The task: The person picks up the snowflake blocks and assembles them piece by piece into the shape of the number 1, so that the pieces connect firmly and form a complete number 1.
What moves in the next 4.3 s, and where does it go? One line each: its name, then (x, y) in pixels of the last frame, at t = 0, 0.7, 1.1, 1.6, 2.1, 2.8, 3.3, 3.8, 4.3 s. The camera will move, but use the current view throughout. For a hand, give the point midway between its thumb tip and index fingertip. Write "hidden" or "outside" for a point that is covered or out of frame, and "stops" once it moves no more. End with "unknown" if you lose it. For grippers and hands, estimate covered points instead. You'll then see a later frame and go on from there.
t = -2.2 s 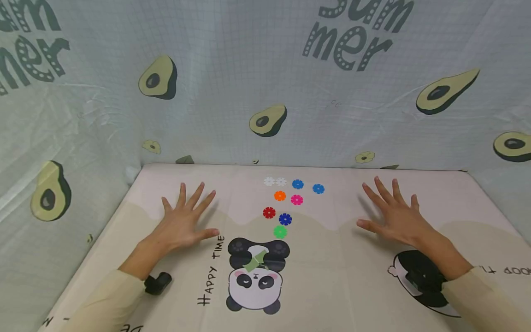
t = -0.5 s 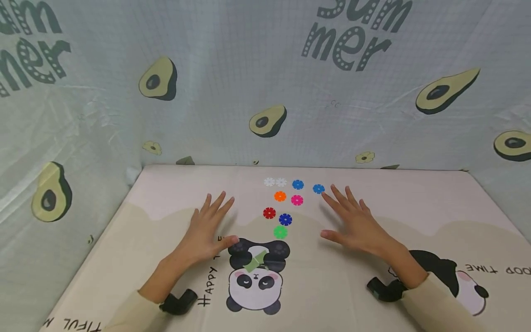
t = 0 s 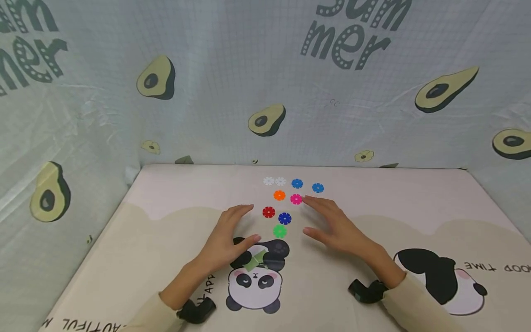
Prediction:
dark blue snowflake block: (285, 219) (285, 219) (286, 224) (295, 224) (296, 224) (291, 222) (290, 221) (287, 223) (287, 226)
left hand: (253, 222) (275, 231) (276, 231) (277, 234) (273, 229) (269, 223) (270, 223) (271, 228) (272, 232)
right hand: (300, 216) (281, 222) (282, 225) (286, 224) (286, 226) (287, 220) (288, 218) (286, 221) (285, 225)

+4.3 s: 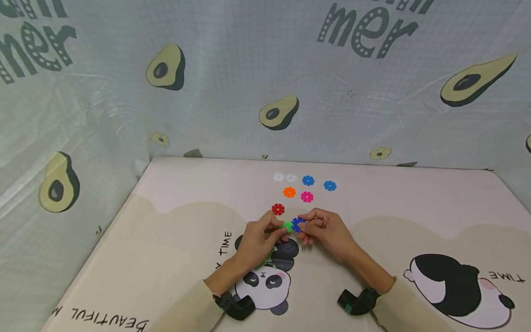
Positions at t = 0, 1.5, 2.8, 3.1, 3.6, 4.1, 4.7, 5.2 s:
green snowflake block: (288, 227) (289, 230) (283, 226) (275, 227) (269, 227) (271, 228) stops
dark blue snowflake block: (298, 225) (296, 229) (294, 224) (285, 225) (278, 225) (280, 227) (279, 225) (281, 219)
red snowflake block: (278, 209) (278, 209) (278, 209) (278, 209) (277, 209) (278, 208) (283, 208) (295, 213)
left hand: (281, 231) (282, 236) (277, 225) (270, 226) (263, 225) (266, 226) stops
right hand: (296, 223) (293, 229) (294, 217) (287, 209) (275, 209) (275, 207) (280, 209) (291, 217)

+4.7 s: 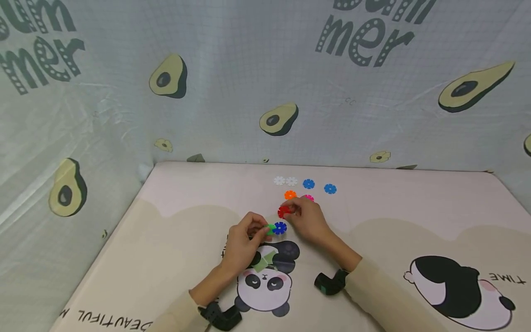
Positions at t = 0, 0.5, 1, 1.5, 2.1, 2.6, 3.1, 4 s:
red snowflake block: (284, 211) (295, 216) (297, 223) (298, 225) (296, 227) (293, 232) (293, 232) (290, 228)
left hand: (266, 228) (269, 227) (276, 230) (278, 230) (278, 231) (278, 234) (279, 235) (282, 231)
right hand: (280, 212) (292, 220) (293, 225) (292, 225) (292, 225) (291, 230) (290, 232) (290, 227)

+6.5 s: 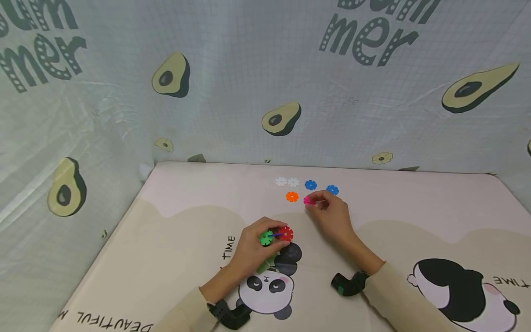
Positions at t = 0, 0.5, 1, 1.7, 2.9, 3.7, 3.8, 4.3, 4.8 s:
pink snowflake block: (309, 201) (309, 200) (311, 201) (312, 204) (300, 224) (295, 229) (294, 230) stops
right hand: (304, 203) (306, 199) (306, 201) (308, 202) (297, 223) (293, 230) (293, 230) (293, 235) (292, 238)

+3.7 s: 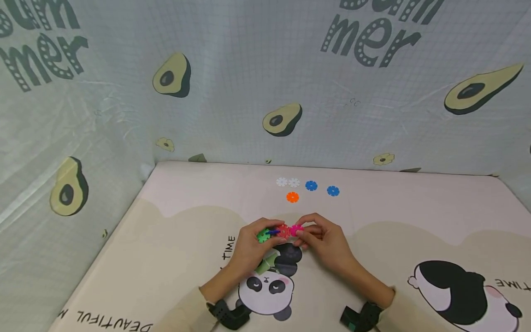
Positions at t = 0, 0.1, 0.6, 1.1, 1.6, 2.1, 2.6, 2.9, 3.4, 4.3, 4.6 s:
right hand: (293, 231) (293, 231) (294, 236) (292, 238) (292, 239) (292, 232) (289, 233) (289, 230) (305, 213) (334, 187) (333, 187)

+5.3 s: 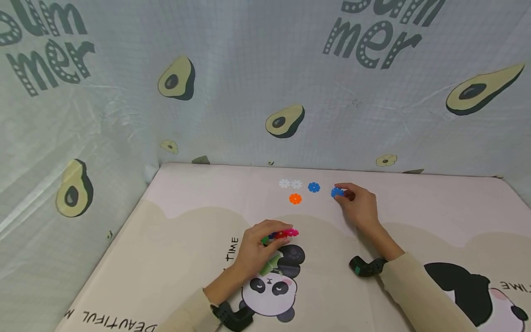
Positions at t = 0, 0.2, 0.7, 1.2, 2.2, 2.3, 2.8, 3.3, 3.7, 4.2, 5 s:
light blue snowflake block: (338, 193) (337, 194) (324, 203) (308, 221) (304, 229) (304, 229) (304, 231) (303, 233) (303, 235) stops
right hand: (333, 191) (333, 191) (320, 201) (304, 219) (300, 229) (300, 229) (299, 231) (299, 234) (298, 236) (300, 239) (301, 241)

